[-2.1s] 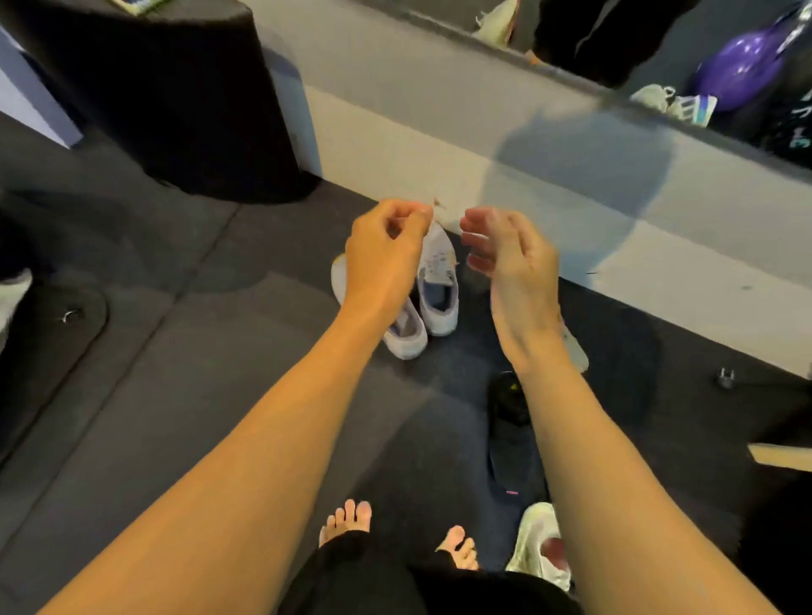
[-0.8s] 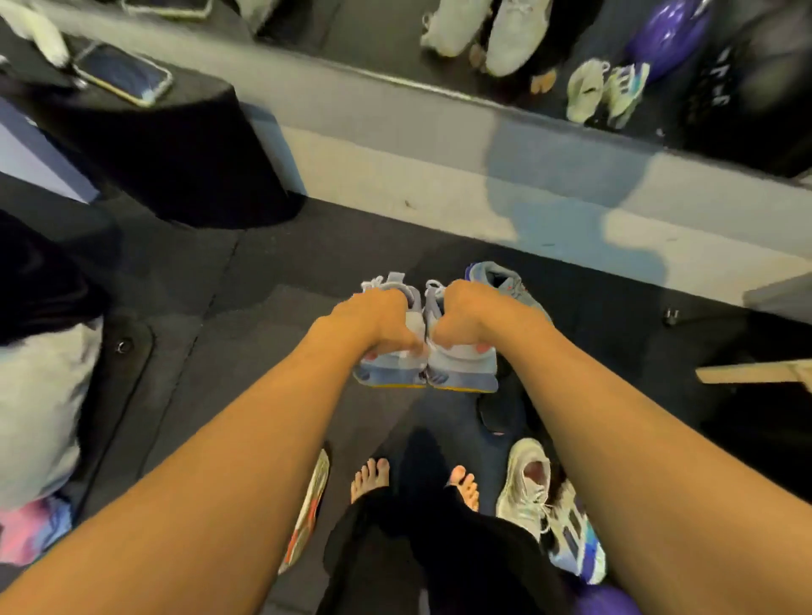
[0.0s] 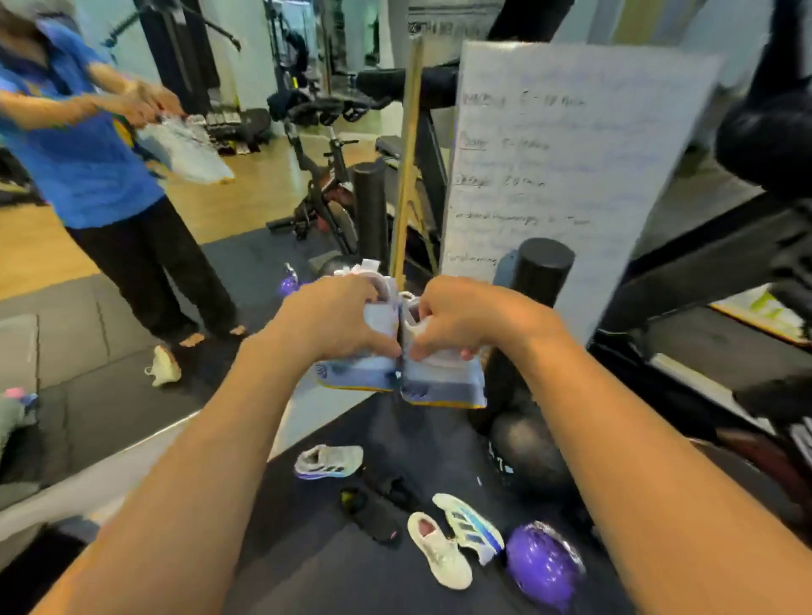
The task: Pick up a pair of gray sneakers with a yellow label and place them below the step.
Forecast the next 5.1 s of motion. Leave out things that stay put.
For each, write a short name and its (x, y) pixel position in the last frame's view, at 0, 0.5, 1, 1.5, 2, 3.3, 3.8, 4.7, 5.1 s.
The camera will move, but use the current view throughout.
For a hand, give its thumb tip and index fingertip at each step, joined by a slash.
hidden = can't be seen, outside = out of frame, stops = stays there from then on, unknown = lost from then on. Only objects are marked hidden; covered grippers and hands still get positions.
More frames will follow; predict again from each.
gray sneaker with yellow sole: (360, 336) outside hidden hidden hidden hidden hidden hidden hidden
gray sneaker with yellow sole: (439, 355) outside hidden hidden hidden hidden hidden hidden hidden
left hand: (403, 351)/(381, 319) outside unknown
right hand: (415, 353)/(444, 340) outside unknown

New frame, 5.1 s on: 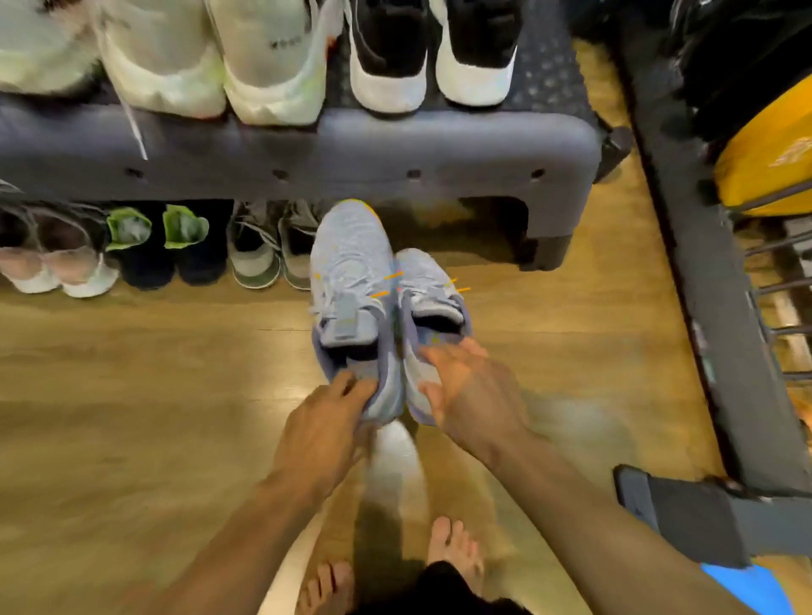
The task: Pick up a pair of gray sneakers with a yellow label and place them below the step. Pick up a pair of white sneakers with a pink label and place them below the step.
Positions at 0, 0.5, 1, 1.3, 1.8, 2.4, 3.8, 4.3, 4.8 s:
gray sneaker with yellow sole: (354, 304) (379, 267) (378, 239) (378, 232) (385, 226) hidden hidden hidden hidden
gray sneaker with yellow sole: (431, 327) (429, 286) (421, 247) (422, 238) (425, 229) hidden hidden hidden hidden
left hand: (373, 425)/(372, 396) (385, 329)/(384, 316) (385, 279)/(382, 263) (382, 269)/(382, 248) (401, 254)/(394, 239) unknown
right hand: (419, 388)/(419, 360) (418, 321)/(416, 301) (413, 272)/(411, 258) (414, 264)/(414, 250) (422, 255)/(416, 238) unknown

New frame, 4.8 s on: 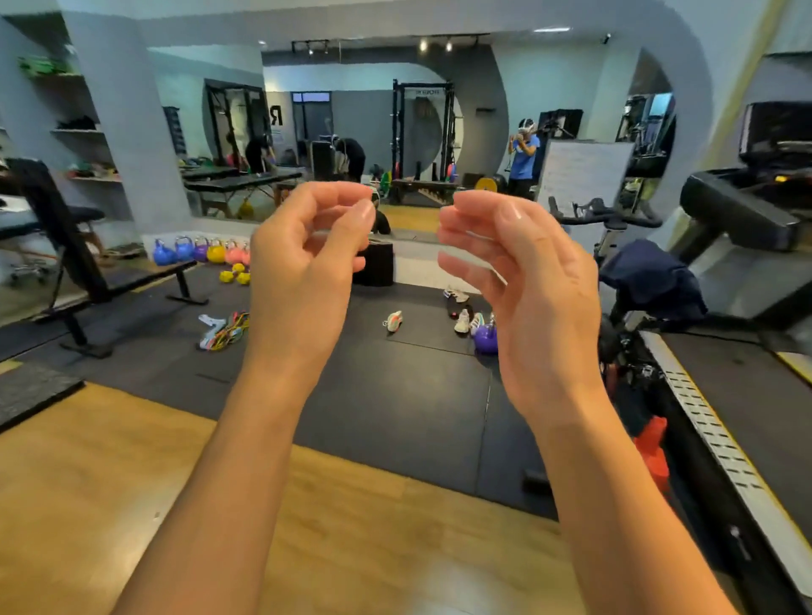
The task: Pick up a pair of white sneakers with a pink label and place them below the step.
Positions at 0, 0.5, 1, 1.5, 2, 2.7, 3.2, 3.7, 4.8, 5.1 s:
white sneaker with pink insole: (395, 321) (395, 321) (395, 321) (395, 321) (395, 321) (395, 321) (395, 321) (395, 322) (427, 318) (427, 319)
left hand: (364, 198)/(374, 186) (406, 181)/(410, 177) (414, 167)/(418, 166) (433, 170)/(436, 169) (424, 180)/(426, 179) (413, 209)/(413, 209) (405, 264)/(406, 265) (396, 305)/(395, 306) (429, 320)/(428, 319) (431, 318)/(429, 318)
right hand: (501, 216)/(458, 200) (446, 190)/(432, 187) (442, 170)/(434, 169) (453, 170)/(448, 169) (437, 179)/(432, 179) (420, 210)/(416, 211) (411, 259)/(407, 261) (406, 288)/(404, 290) (433, 298)/(432, 299) (453, 306)/(458, 307)

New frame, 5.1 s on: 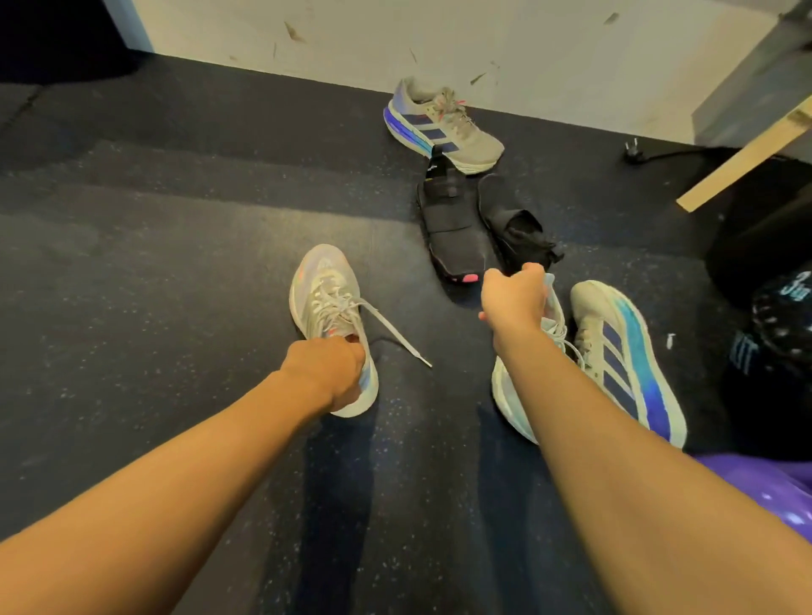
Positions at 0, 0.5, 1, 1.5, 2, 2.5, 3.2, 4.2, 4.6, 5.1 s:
white sneaker with pink insole: (332, 325) (338, 331) (274, 375) hidden hidden hidden hidden hidden hidden hidden
white sneaker with pink insole: (533, 359) (497, 357) (374, 459) hidden hidden hidden hidden hidden hidden hidden
left hand: (365, 374)/(350, 355) (343, 376)/(328, 355) (265, 411)/(234, 408) unknown
right hand: (490, 275)/(516, 268) (445, 319)/(449, 330) (347, 449)/(375, 452) unknown

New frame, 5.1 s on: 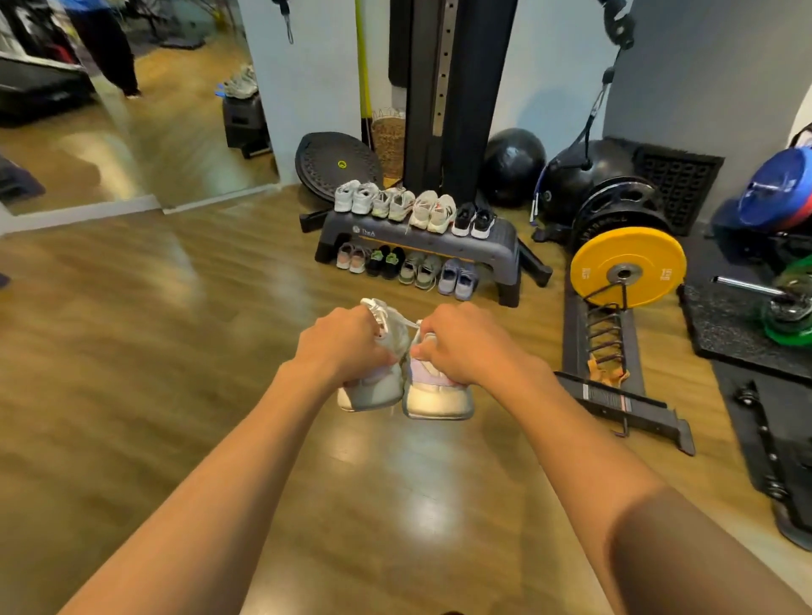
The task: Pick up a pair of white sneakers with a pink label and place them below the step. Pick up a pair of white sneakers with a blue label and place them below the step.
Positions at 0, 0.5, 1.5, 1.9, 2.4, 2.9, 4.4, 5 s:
white sneaker with pink insole: (377, 359) (310, 221) (312, 199) (319, 247) (324, 271) (324, 268) hidden hidden
white sneaker with pink insole: (436, 378) (344, 220) (328, 207) (329, 250) (336, 274) (338, 274) hidden hidden
left hand: (395, 348)/(370, 347) (322, 217)/(311, 217) (316, 211)/(305, 208) (319, 254)/(315, 257) (322, 280)/(317, 282) (317, 280)/(315, 281) outside outside
right hand: (411, 347)/(419, 347) (333, 209)/(343, 211) (324, 212)/(324, 211) (327, 258)/(326, 254) (329, 285)/(329, 282) (329, 286)/(331, 281) outside outside

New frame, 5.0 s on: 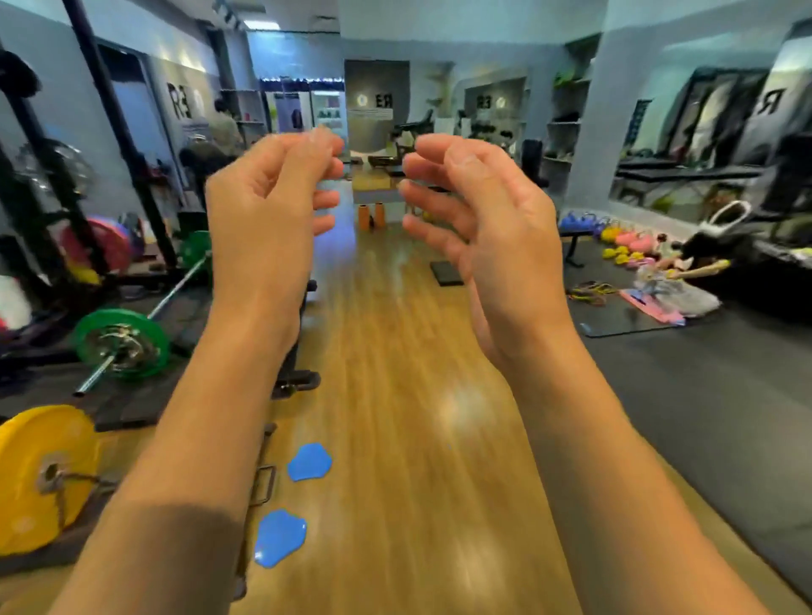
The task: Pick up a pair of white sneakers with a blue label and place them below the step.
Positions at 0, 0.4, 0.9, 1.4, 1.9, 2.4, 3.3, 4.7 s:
left hand: (324, 131)/(352, 142) (636, 138)/(648, 146) outside outside outside outside outside outside
right hand: (449, 158)/(418, 154) (696, 151)/(674, 148) outside outside outside outside outside outside

